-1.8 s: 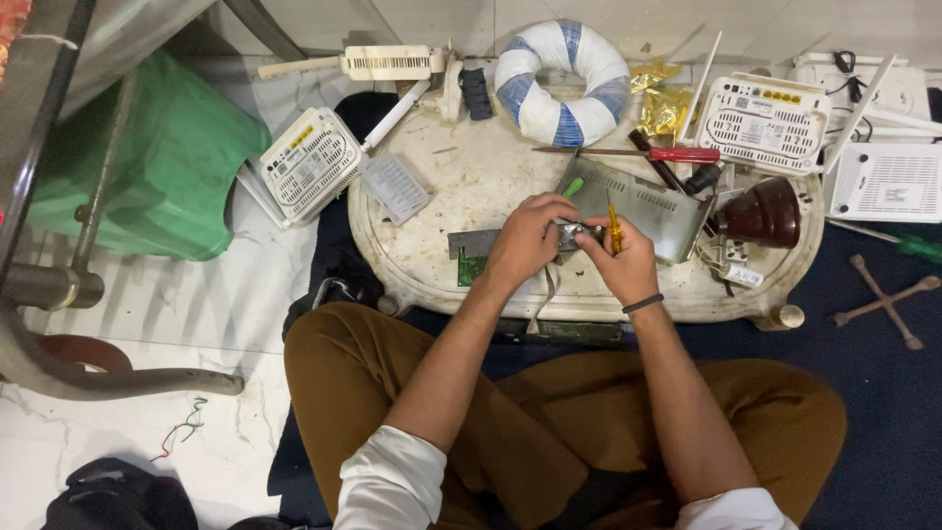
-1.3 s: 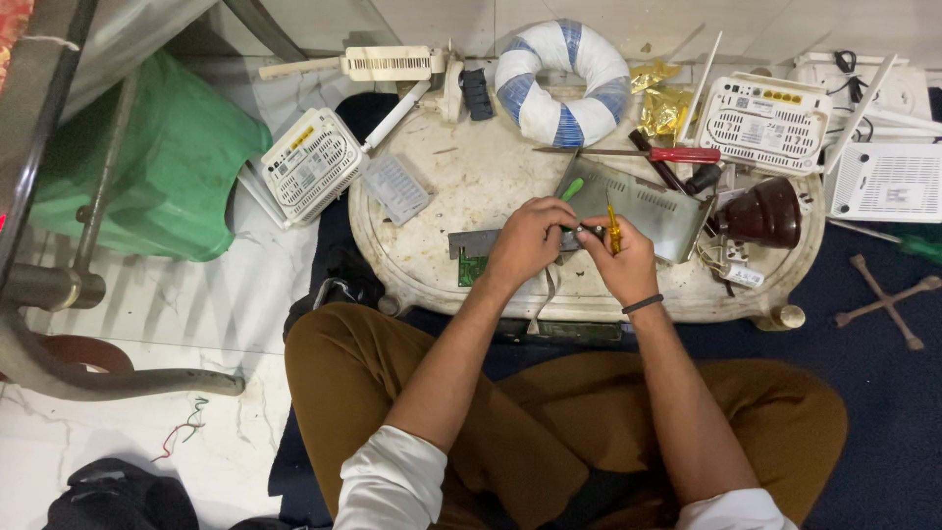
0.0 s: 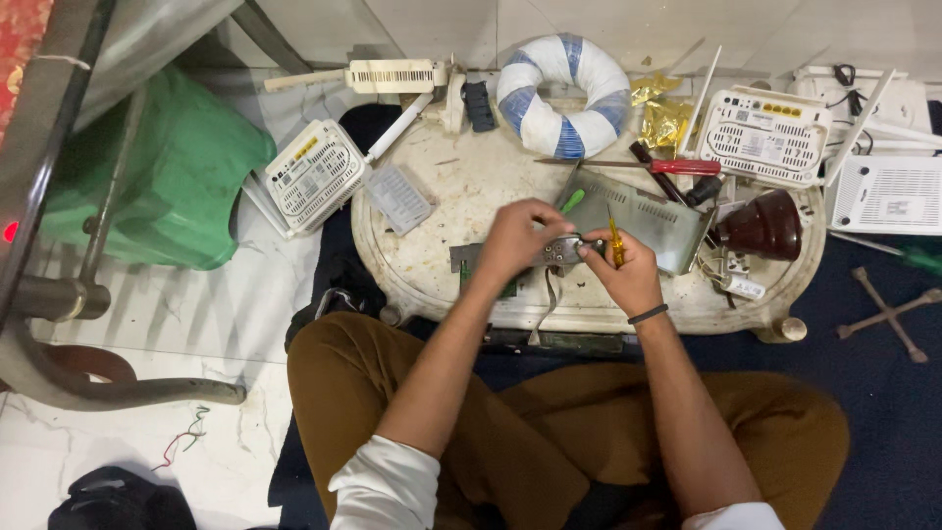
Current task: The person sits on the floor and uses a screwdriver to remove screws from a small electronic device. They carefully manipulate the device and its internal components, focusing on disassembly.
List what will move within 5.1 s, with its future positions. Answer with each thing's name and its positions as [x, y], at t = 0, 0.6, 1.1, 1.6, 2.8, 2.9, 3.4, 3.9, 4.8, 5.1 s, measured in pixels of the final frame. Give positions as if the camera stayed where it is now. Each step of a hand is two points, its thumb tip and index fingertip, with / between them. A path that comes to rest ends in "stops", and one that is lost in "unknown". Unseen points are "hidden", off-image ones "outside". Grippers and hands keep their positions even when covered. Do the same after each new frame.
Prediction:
grey metal panel with green circuit board: [530, 256] [528, 256] [527, 253] [526, 255] [517, 247] stops
left hand: [571, 229]/[563, 223] [507, 212]/[503, 209] [576, 263]/[575, 236] [571, 268]/[583, 237] [566, 252]/[562, 219] [567, 253]/[561, 217] [565, 245]/[555, 209] [566, 246]/[577, 195] [566, 241]/[586, 213] [567, 238]/[587, 210]
right hand: [582, 252]/[588, 240] [585, 249]/[590, 238] [596, 250]/[603, 231] [603, 245]/[606, 241] [615, 258]/[606, 234] [615, 258]/[607, 235] [609, 252]/[601, 233] [606, 249]/[600, 231] [601, 248]/[599, 230] [598, 248]/[597, 230]

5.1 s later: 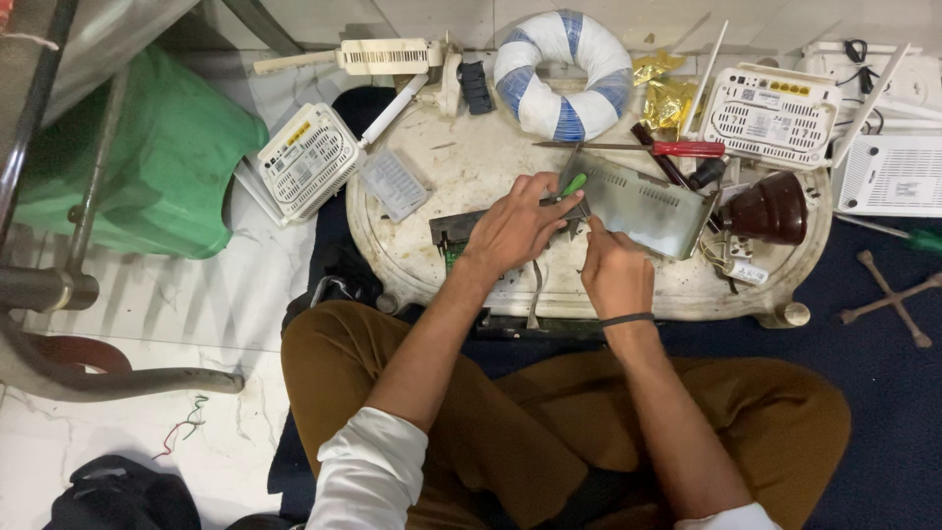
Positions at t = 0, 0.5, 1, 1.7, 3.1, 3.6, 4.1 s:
left hand: [561, 226]/[581, 197] [557, 225]/[579, 192] [552, 226]/[576, 192] [553, 234]/[578, 200] [559, 240]/[582, 205] [569, 225]/[572, 199] [575, 210]/[576, 194]

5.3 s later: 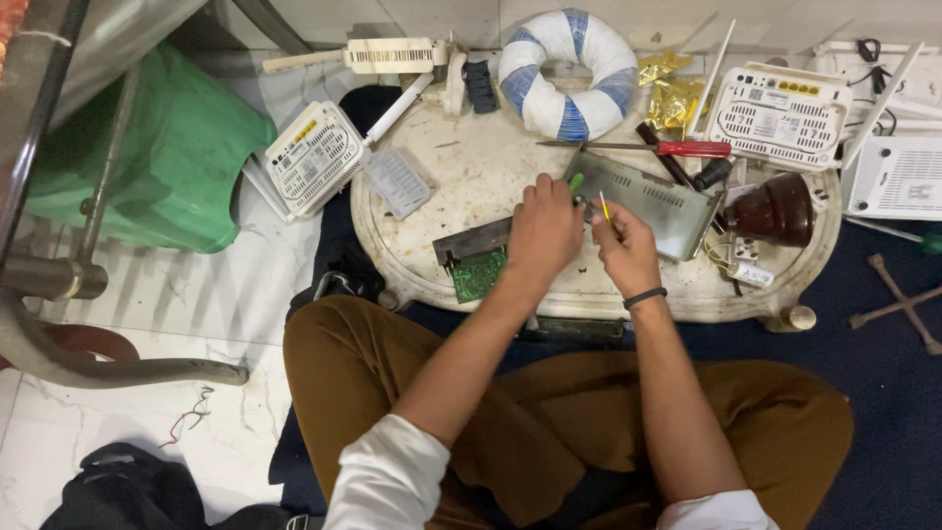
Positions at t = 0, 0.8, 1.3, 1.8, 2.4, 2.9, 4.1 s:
small yellow screwdriver: [606, 213] [587, 191] [584, 197] [580, 196] [571, 203] [568, 210] [616, 208]
left hand: [584, 211]/[562, 195] [573, 243]/[553, 217] [573, 246]/[553, 223] [574, 247]/[555, 222] [578, 252]/[559, 226] [572, 257]/[559, 228] [573, 243]/[562, 210]

